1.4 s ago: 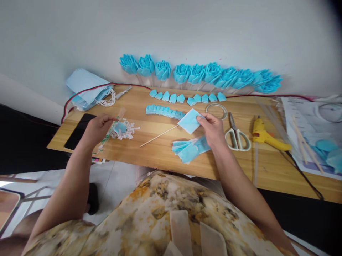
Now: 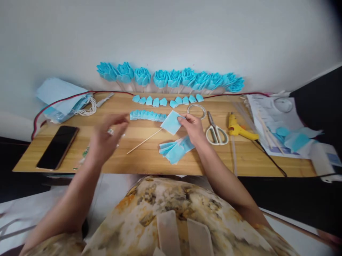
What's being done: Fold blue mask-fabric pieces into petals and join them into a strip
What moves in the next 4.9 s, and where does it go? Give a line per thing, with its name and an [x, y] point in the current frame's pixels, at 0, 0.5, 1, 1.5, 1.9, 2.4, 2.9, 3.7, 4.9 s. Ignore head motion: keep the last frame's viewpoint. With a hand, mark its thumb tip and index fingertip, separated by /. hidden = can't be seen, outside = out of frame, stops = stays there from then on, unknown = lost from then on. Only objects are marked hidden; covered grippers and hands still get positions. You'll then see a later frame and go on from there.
blue mask-fabric piece: [172, 122] [174, 119] [171, 114] [171, 113] [170, 114] [173, 116] [173, 116] [171, 114] [168, 110]
left hand: [126, 122]/[128, 115] [178, 109]/[169, 117] [169, 106]/[165, 115] [169, 107]/[165, 113] [167, 105]/[164, 113] [170, 109]/[168, 116] [170, 109]/[168, 116] [167, 106]/[166, 115] [166, 112]/[167, 107]
right hand: [177, 118]/[176, 119] [180, 115]/[179, 116] [170, 112]/[168, 109] [173, 114]/[175, 118] [176, 111]/[175, 118] [176, 111]/[177, 116] [177, 110]/[177, 115] [176, 111]/[176, 115] [178, 113]/[175, 110]

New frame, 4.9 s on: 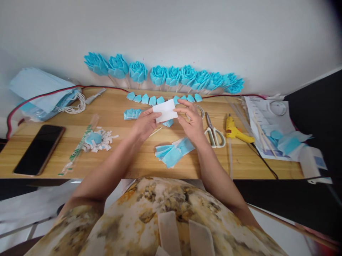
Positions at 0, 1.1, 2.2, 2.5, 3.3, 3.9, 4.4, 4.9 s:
blue mask-fabric piece: [165, 111] [167, 111] [170, 109] [165, 108] [167, 110] [167, 112] [169, 110] [173, 111]
left hand: [163, 114]/[164, 108] [171, 118]/[168, 105] [171, 113]/[170, 117] [166, 109]/[163, 114] [169, 113]/[167, 115] [171, 117]/[171, 120] [172, 116]/[169, 122] [167, 110]/[165, 116]
right hand: [177, 115]/[173, 111] [175, 116]/[176, 117] [174, 116]/[175, 116] [183, 112]/[181, 102] [172, 118]/[168, 119] [173, 117]/[173, 117] [172, 116]/[172, 105] [169, 119]/[171, 111]

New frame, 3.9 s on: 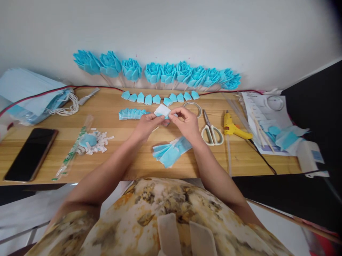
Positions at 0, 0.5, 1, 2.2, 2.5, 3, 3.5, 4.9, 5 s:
blue mask-fabric piece: [163, 111] [165, 109] [169, 110] [167, 118] stops
left hand: [168, 115]/[167, 119] [168, 115]/[165, 121] [163, 109]/[161, 115] [167, 113]/[162, 122] [168, 114]/[164, 120] [165, 112]/[161, 118] [168, 112]/[161, 120] [164, 111]/[162, 115] [165, 112]/[162, 117]
right hand: [169, 116]/[170, 116] [169, 114]/[168, 104] [165, 118]/[167, 110] [173, 117]/[169, 117] [172, 119]/[167, 119] [167, 115]/[166, 118] [166, 117]/[167, 120] stops

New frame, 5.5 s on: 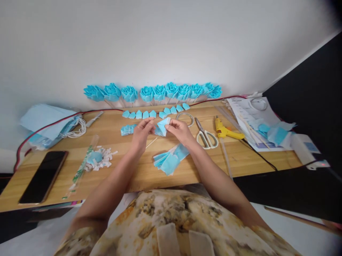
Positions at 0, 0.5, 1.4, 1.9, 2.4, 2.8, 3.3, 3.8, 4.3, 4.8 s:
left hand: [155, 121]/[155, 119] [164, 129]/[161, 130] [160, 124]/[157, 128] [162, 124]/[159, 128] [162, 125]/[160, 128] [162, 126]/[159, 129] [159, 123]/[156, 127] [161, 126]/[159, 129] [163, 126]/[160, 129] [164, 127]/[161, 130]
right hand: [165, 126]/[172, 130] [162, 130]/[171, 133] [168, 124]/[164, 117] [167, 120]/[163, 125] [165, 124]/[166, 129] [167, 120]/[163, 129] [167, 129]/[159, 123] [162, 128]/[164, 129] stops

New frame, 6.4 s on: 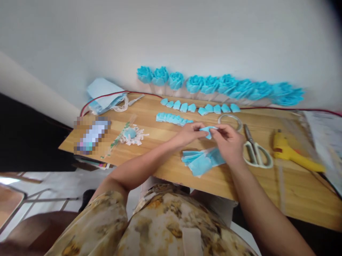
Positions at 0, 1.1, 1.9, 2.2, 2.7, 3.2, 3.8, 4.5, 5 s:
left hand: [210, 134]/[205, 133] [210, 136]/[206, 135] [212, 132]/[206, 134] [213, 131]/[207, 132] [214, 130]/[207, 132] [213, 130]/[207, 131] [213, 126]/[206, 128] [212, 133]/[207, 131] [209, 130]/[205, 130]
right hand: [211, 129]/[212, 128] [213, 130]/[212, 129] [218, 130]/[209, 128] [219, 130]/[207, 127] [219, 130]/[209, 124] [216, 128]/[212, 133] [214, 131]/[215, 134] [213, 132]/[214, 134] [223, 126]/[218, 126]

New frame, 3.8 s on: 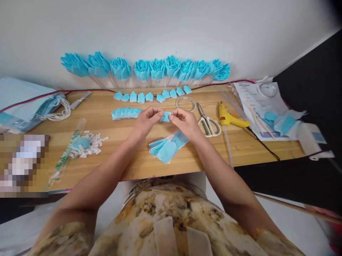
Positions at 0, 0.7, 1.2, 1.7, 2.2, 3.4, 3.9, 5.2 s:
blue mask-fabric piece: [166, 116] [164, 116] [162, 116] [157, 112] [166, 119] [173, 125] [173, 125] [177, 129]
thin white tape roll: [185, 104] [185, 104] [185, 104] [187, 105] [179, 112] [174, 110] stops
left hand: [166, 113]/[161, 116] [167, 119]/[164, 119] [164, 117]/[161, 118] [159, 113]/[158, 115] [168, 121]/[163, 123] [168, 126]/[174, 128] [169, 125]/[173, 127] [172, 129]/[179, 130]
right hand: [168, 117]/[171, 119] [169, 118]/[170, 120] [175, 110]/[172, 111] [198, 106]/[191, 101] [189, 117]/[186, 117] [191, 120]/[182, 113] [191, 116]/[182, 113] [185, 122]/[183, 120]

